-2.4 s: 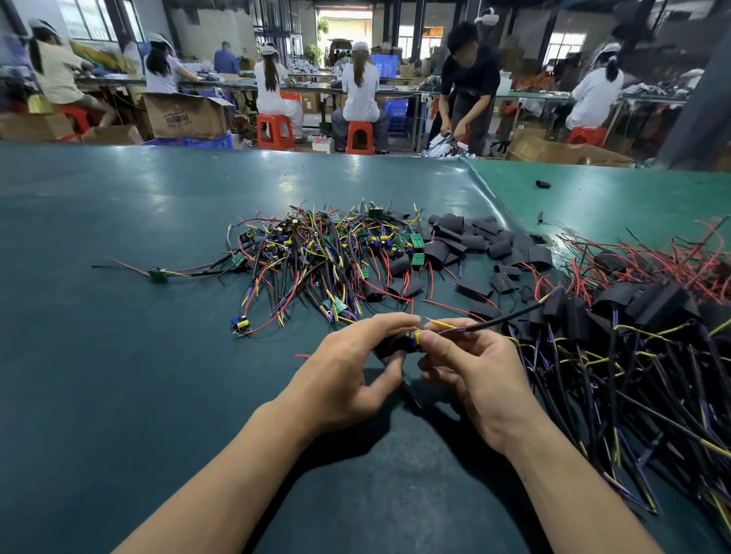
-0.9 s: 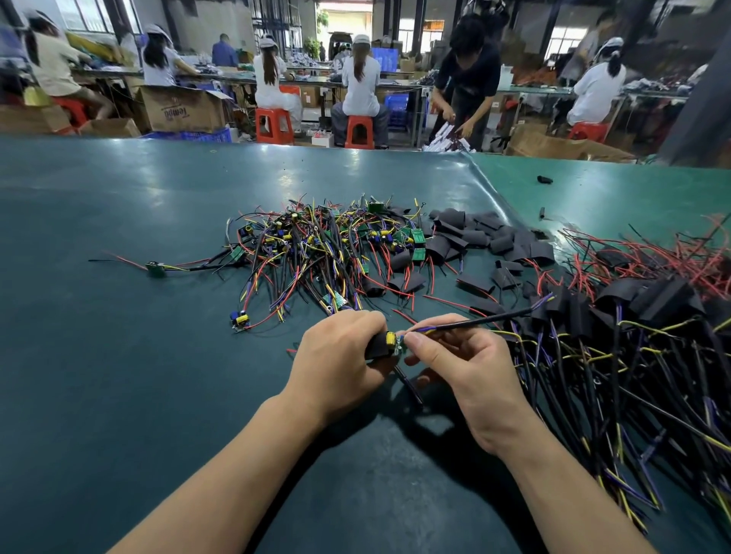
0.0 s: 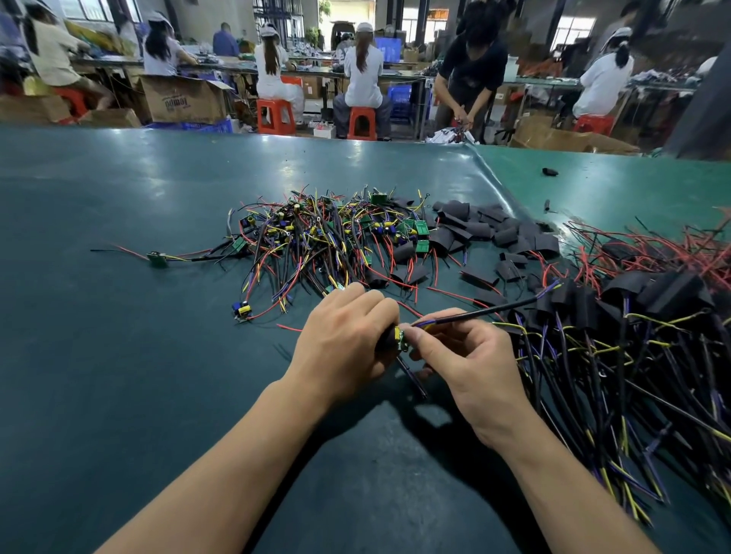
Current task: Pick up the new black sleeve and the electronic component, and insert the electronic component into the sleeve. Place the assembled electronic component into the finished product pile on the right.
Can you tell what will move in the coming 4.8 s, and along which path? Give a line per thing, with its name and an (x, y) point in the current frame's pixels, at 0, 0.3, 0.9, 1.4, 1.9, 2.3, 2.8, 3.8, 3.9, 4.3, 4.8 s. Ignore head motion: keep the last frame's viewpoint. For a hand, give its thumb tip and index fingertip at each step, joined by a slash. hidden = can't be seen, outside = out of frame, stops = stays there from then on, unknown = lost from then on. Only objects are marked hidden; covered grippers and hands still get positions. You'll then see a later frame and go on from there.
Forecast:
small circuit board with wires: (401, 338) (398, 341) (404, 330) (403, 328) (397, 337) (389, 347) (392, 352) hidden hidden hidden hidden
small circuit board with wires: hidden hidden hidden hidden hidden hidden hidden (366, 387) (353, 386) (387, 319) (486, 287)
left hand: (392, 334)/(381, 331) (390, 338)/(378, 341) (395, 343)/(384, 339) (405, 340)/(402, 304) (397, 311)/(373, 330) (393, 337)/(375, 341) (390, 335)/(376, 345) (373, 313)/(353, 318) (350, 310)/(338, 305) (401, 331)/(406, 303) (388, 309)/(384, 287)
right hand: (402, 332)/(411, 331) (399, 339)/(406, 341) (396, 340)/(402, 337) (401, 333)/(394, 333) (392, 348)/(399, 337) (386, 357)/(397, 341) (382, 359)/(394, 348) (448, 298)/(426, 315) (441, 301)/(426, 320) (409, 342)/(427, 281) (498, 292)/(495, 295)

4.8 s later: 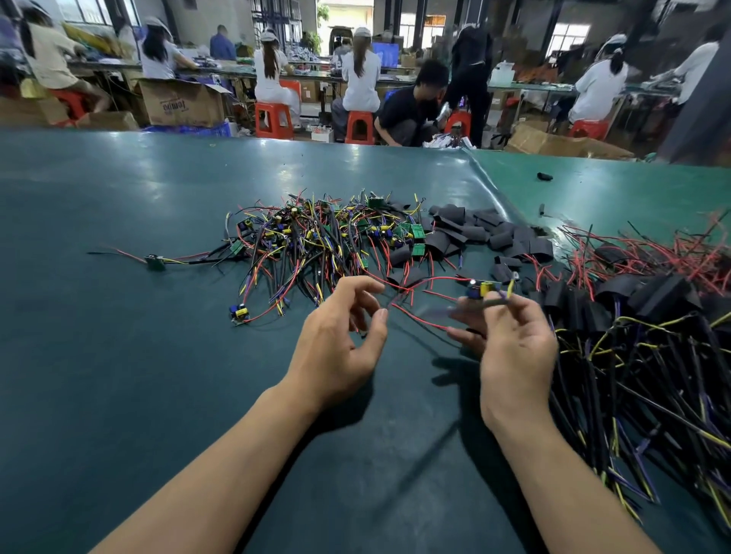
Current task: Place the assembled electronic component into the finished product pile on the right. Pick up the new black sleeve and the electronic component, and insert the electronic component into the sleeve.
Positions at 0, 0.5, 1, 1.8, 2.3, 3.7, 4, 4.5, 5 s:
small circuit board with wires: (481, 290) (544, 283) (582, 298) (553, 299) (514, 308) (505, 319) (465, 325) (431, 338) (422, 337)
black sleeve: (436, 243) (436, 243) (443, 240) (418, 252) (353, 327) (364, 336) (367, 334) (399, 333) (393, 338)
left hand: (385, 312)/(381, 291) (387, 313)/(391, 307) (439, 240)/(435, 229) (420, 266)/(416, 233) (349, 345)/(363, 315) (362, 355)/(371, 319) (361, 352)/(374, 314) (383, 351)/(397, 307) (380, 350)/(396, 320)
right hand: (492, 295)/(490, 298) (561, 289)/(574, 271) (603, 298)/(610, 278) (537, 291)/(572, 282) (493, 297)/(502, 293) (484, 305)/(494, 306) (441, 313)/(443, 311) (437, 325)/(431, 317) (431, 342)/(427, 329)

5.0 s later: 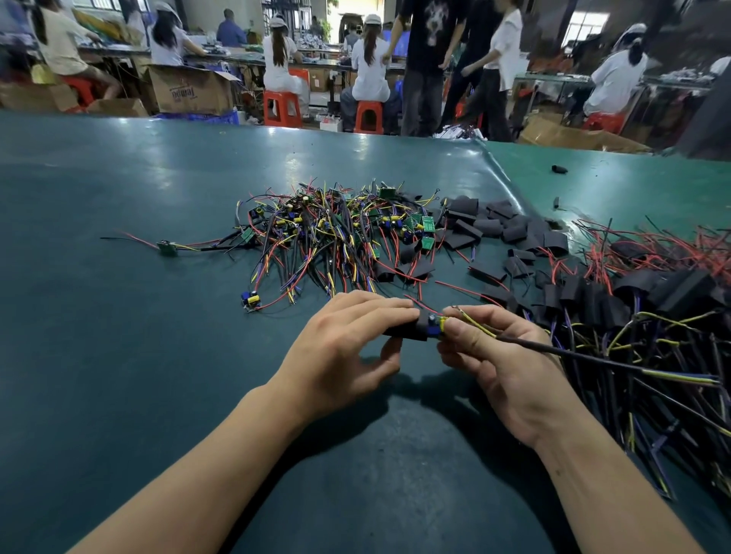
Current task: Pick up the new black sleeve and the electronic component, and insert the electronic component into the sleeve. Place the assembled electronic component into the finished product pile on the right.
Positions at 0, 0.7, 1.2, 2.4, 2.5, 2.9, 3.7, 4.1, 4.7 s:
small circuit board with wires: (437, 327) (431, 321) (427, 332) (427, 325) (431, 331) (423, 332) hidden hidden hidden
black sleeve: (408, 327) (394, 330) (395, 334) (395, 330) (399, 335) (396, 336) (634, 286) stops
small circuit board with wires: (250, 299) (250, 299) (250, 299) (250, 299) (250, 299) (250, 299) (250, 299) (293, 303) (370, 308)
left hand: (394, 339)/(411, 309) (412, 336)/(413, 304) (407, 343)/(411, 311) (412, 340)/(408, 303) (415, 344)/(413, 306) (410, 351)/(416, 310) (377, 320)/(371, 299) (280, 290)/(272, 290) (354, 288)/(369, 272)
right hand: (448, 331)/(443, 319) (437, 329)/(444, 323) (431, 324)/(432, 324) (439, 317)/(450, 301) (440, 319)/(449, 301) (417, 332)/(413, 327) (493, 292)/(468, 309) (467, 302)/(449, 319) (430, 315)/(421, 325)

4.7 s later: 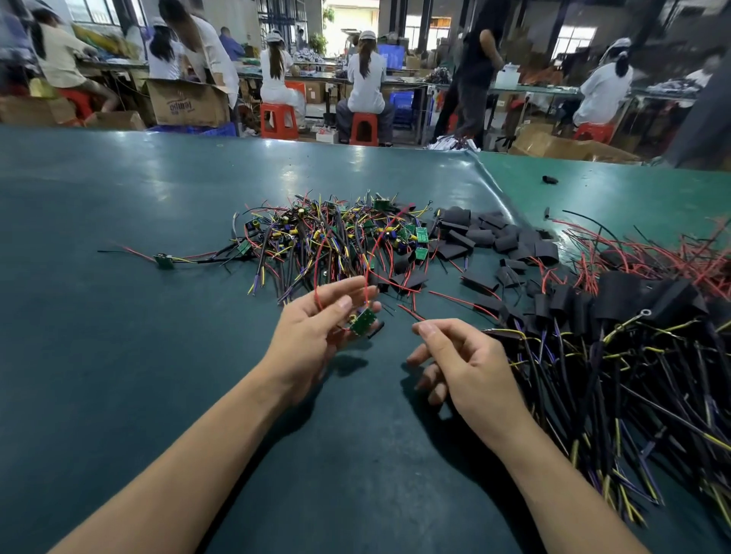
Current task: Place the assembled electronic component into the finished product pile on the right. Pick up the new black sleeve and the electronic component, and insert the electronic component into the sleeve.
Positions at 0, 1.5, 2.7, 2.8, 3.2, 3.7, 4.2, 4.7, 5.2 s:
small circuit board with wires: (362, 321) (265, 318) stops
small circuit board with wires: hidden (335, 238) (532, 289) (535, 290) (533, 294) (485, 326) (481, 320) (475, 326) (483, 332)
black sleeve: hidden hidden hidden hidden hidden (371, 332) (352, 304) (343, 294) (362, 313)
left hand: (347, 301)/(362, 285) (347, 227)/(347, 243) (419, 281)/(405, 276) (419, 281)/(406, 279) (394, 307)/(383, 303) (369, 341)/(364, 333) (355, 315)/(345, 292) (350, 309)/(336, 284) (363, 327)/(365, 298)
right hand: (421, 327)/(412, 337) (438, 319)/(439, 311) (531, 293)/(538, 277) (538, 291)/(542, 279) (545, 279)/(542, 292) (481, 300)/(473, 307) (466, 316)/(467, 308) (460, 325)/(462, 319) (447, 327)/(457, 314)

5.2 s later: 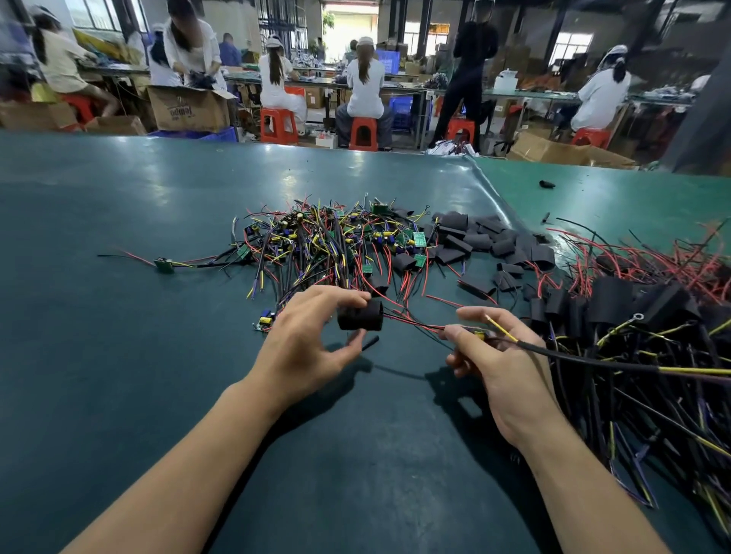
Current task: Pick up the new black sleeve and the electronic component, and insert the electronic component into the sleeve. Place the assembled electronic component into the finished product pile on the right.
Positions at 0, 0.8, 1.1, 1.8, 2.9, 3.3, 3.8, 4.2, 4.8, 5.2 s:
small circuit board with wires: (266, 321) (266, 321) (266, 321) (266, 321) (325, 316) (292, 308) (252, 299) hidden hidden hidden
small circuit board with wires: (480, 335) (417, 331) (418, 335) (424, 333) hidden hidden hidden hidden hidden hidden
black sleeve: (361, 315) (386, 333) (385, 336) (394, 336) hidden hidden hidden hidden hidden hidden
left hand: (362, 330)/(364, 301) (386, 347)/(390, 314) (387, 349)/(393, 316) (393, 349)/(399, 318) (337, 311)/(332, 308) (281, 310)/(279, 296) (265, 304)/(262, 282) (274, 291)/(242, 257) (282, 293)/(286, 292) (246, 252)/(255, 258)
right hand: (445, 330)/(455, 317) (420, 339)/(425, 322) (415, 345)/(422, 330) (419, 335)/(427, 329) (469, 314)/(455, 322) (437, 326)/(430, 341) (438, 327)/(431, 341) (437, 328)/(429, 342) (432, 328)/(426, 336) (431, 327)/(426, 334)

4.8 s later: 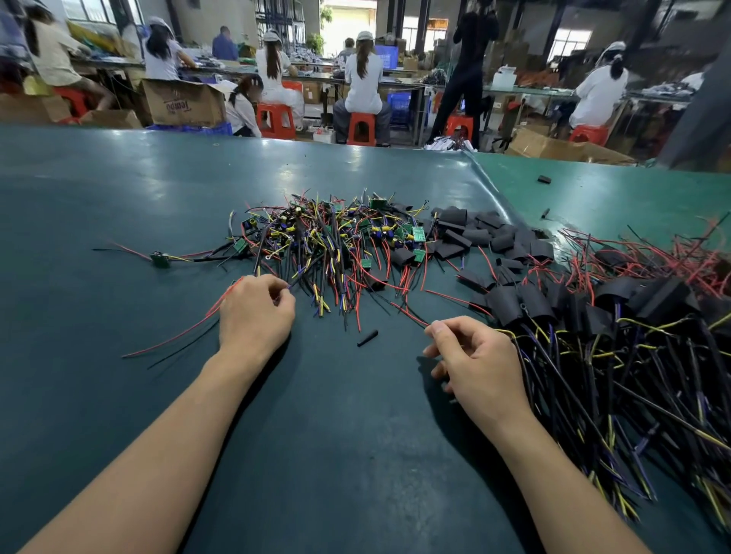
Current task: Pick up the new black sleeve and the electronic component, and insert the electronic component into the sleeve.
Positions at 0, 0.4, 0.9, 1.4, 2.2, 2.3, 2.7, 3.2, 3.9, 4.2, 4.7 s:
small circuit board with wires: hidden (271, 252) (444, 311) (493, 290) (576, 297) (570, 297) (560, 292) (544, 314) (500, 323) (514, 318) (496, 320)
black sleeve: hidden hidden hidden hidden hidden hidden hidden (410, 294) (331, 345) (344, 333) (349, 325)
left hand: (281, 287)/(286, 287) (246, 245)/(254, 252) (436, 364)/(434, 351) (356, 321)/(355, 320) (451, 264)/(447, 260) (454, 258)/(449, 252) (462, 256)/(447, 253) (414, 299)/(414, 292) (349, 350)/(347, 327) (361, 340)/(351, 305) (365, 332)/(350, 290)
right hand: (433, 323)/(426, 331) (432, 322)/(427, 329) (445, 314)/(440, 298) (491, 289)/(500, 283) (597, 300)/(591, 298) (594, 302)/(587, 297) (583, 300)/(571, 291) (542, 287)/(549, 305) (465, 312)/(466, 309) (473, 306)/(479, 299) (464, 319)/(462, 305)

